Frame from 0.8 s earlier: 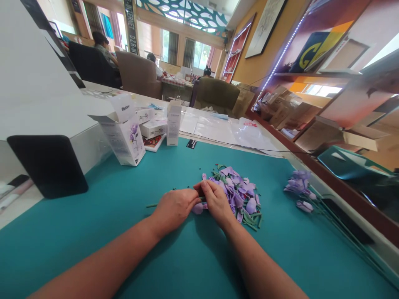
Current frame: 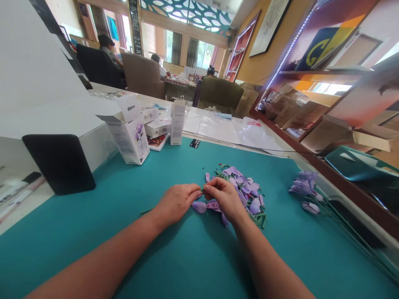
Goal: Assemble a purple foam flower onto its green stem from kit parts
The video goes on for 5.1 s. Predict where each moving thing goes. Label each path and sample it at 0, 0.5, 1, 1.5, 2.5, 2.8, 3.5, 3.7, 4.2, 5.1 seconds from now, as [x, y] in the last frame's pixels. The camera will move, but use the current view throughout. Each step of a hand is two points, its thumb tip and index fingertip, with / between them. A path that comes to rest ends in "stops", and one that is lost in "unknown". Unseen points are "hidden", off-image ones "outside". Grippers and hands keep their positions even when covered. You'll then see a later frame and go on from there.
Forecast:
long green flower stem: [175, 203] [179, 206] [182, 211] [180, 207] [178, 207] [171, 204] [173, 190] [175, 189] [176, 191] [186, 188]
small green connector piece: hidden hidden hidden hidden hidden hidden hidden [220, 164] [212, 158] [203, 181]
left hand: [201, 192]/[200, 200] [197, 184]/[200, 186] [195, 185]/[197, 179] [191, 181]/[193, 178] [190, 179]/[193, 178] [189, 176]/[194, 177] [190, 176]/[195, 179] [192, 178]/[196, 181] [192, 181]/[198, 182] [198, 187]/[201, 187]
right hand: [203, 187]/[206, 190] [211, 177]/[206, 181] [220, 172]/[217, 175] [223, 162]/[220, 163] [220, 166]/[221, 163] [219, 167]/[221, 163] [219, 165]/[220, 162] [218, 165]/[219, 161] [213, 162]/[208, 158] [205, 179]/[202, 179]

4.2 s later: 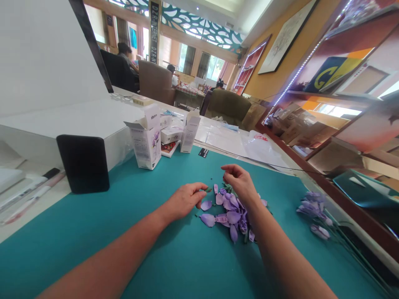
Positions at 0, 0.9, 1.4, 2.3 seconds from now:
long green flower stem: [188, 201] [200, 199] [203, 198] [207, 196]
small green connector piece: [223, 169] [217, 193] stops
left hand: [206, 193]/[210, 193] [212, 199]/[214, 199] [214, 198]/[210, 204] [214, 198]/[208, 201]
right hand: [224, 174]/[219, 169] [219, 191]/[216, 191] stops

